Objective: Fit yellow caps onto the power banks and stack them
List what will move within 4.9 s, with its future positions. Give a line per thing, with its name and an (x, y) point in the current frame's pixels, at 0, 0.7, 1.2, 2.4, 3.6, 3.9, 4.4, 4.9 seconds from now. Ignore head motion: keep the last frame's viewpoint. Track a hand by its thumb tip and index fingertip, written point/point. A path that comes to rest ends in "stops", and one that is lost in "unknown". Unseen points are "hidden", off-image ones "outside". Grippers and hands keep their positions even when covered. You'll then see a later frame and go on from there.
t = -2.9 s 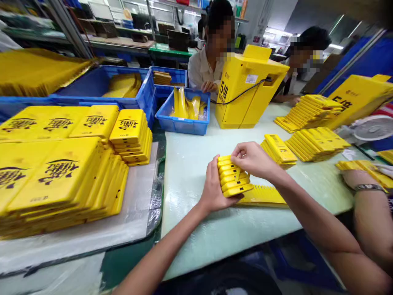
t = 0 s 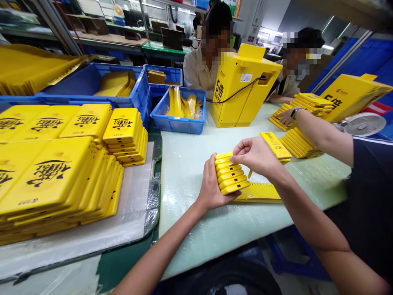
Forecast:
thin yellow cap strips: hidden hidden hidden hidden hidden (271, 177) (253, 189) (253, 193)
right hand: (232, 161)/(234, 158) (233, 160)/(235, 158) (234, 160)/(243, 153) (239, 162)/(240, 164) (258, 179)/(261, 183) (262, 161)/(265, 167) (239, 165)/(242, 172) (239, 168)/(240, 176)

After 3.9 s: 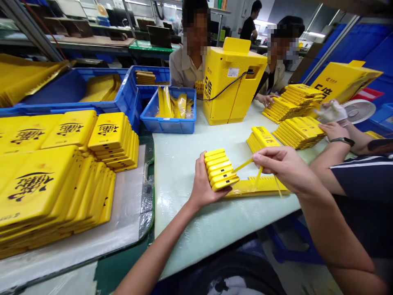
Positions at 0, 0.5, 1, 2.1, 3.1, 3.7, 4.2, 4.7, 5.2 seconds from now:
thin yellow cap strips: (259, 173) (241, 186) (242, 189) (249, 192) hidden hidden hidden hidden hidden
right hand: (248, 158)/(253, 163) (227, 163)/(230, 169) (227, 166)/(229, 174) (228, 172)/(228, 169) (230, 179)/(230, 169) (227, 159)/(237, 163) (223, 181)/(226, 159) (234, 167)/(230, 152) (218, 176)/(225, 143)

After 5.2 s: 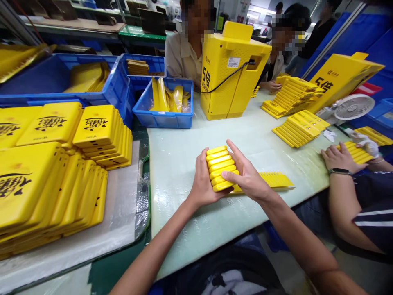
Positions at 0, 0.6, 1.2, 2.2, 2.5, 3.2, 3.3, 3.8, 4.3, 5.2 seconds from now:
right hand: (218, 174)/(225, 139) (227, 163)/(227, 168) (221, 161)/(225, 166) (224, 159)/(222, 166) (218, 173)/(217, 175) (223, 152)/(224, 157) (224, 148)/(224, 153) (222, 153)/(222, 155) (238, 146)/(235, 152) (224, 164)/(223, 172)

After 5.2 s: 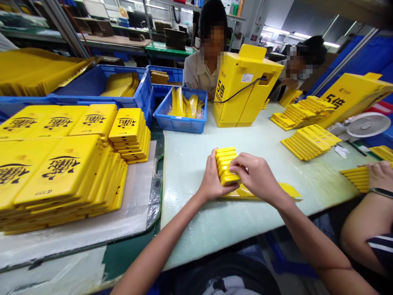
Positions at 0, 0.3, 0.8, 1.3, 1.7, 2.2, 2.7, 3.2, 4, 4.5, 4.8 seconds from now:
right hand: (233, 167)/(232, 174) (245, 153)/(246, 157) (223, 166)/(223, 170) (229, 163)/(229, 163) (241, 147)/(242, 151) (224, 156)/(224, 159) (228, 152)/(227, 156) (234, 151)/(234, 154) (220, 156)/(224, 159) (227, 152)/(227, 157) (226, 145)/(227, 149)

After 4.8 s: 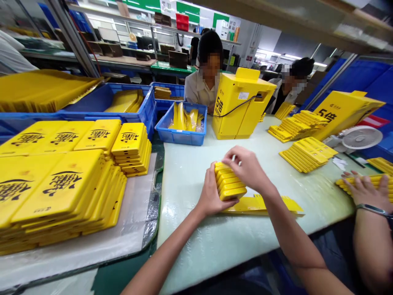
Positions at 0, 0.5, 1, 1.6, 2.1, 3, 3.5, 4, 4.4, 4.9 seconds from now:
stack of yellow power banks: (230, 181) (229, 180) (229, 181) (229, 180) (228, 182) (228, 176) (246, 169) (262, 163) stops
stack of yellow power banks: (131, 146) (131, 146) (131, 146) (131, 146) (131, 146) (131, 146) (131, 146) (131, 146) (131, 146) (139, 151)
left hand: (239, 201)/(218, 163) (238, 201)/(216, 163) (238, 201)/(218, 163) (238, 203)/(215, 162) (236, 204)/(214, 163) (244, 165)/(234, 159) unknown
right hand: (226, 158)/(227, 162) (222, 164)/(219, 163) (218, 161)/(217, 164) (234, 162)/(234, 164) (200, 117)/(195, 111) (234, 175)/(229, 158) unknown

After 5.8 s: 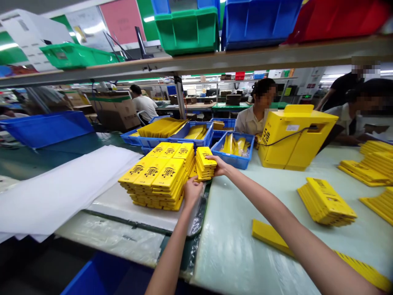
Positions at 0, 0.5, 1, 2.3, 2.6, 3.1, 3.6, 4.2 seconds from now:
stack of yellow power banks: (206, 164) (263, 210) (263, 196) (277, 203) (276, 205) stops
long sheet of yellow cap strips: (310, 255) (310, 255) (310, 255) (310, 255) (314, 255) (329, 256) (324, 256) (323, 240)
thin yellow cap strips: hidden hidden hidden hidden hidden (315, 241) (321, 248) (310, 196)
left hand: (201, 183)/(200, 177) (255, 225)/(258, 190) (268, 220)/(256, 184) (286, 231)/(264, 185) stops
right hand: (203, 158)/(201, 163) (259, 192)/(252, 199) (280, 183)/(263, 182) (318, 229)/(311, 229) (315, 251)/(308, 238) (315, 243)/(316, 244) (318, 243)/(317, 250) (305, 186)/(307, 193)

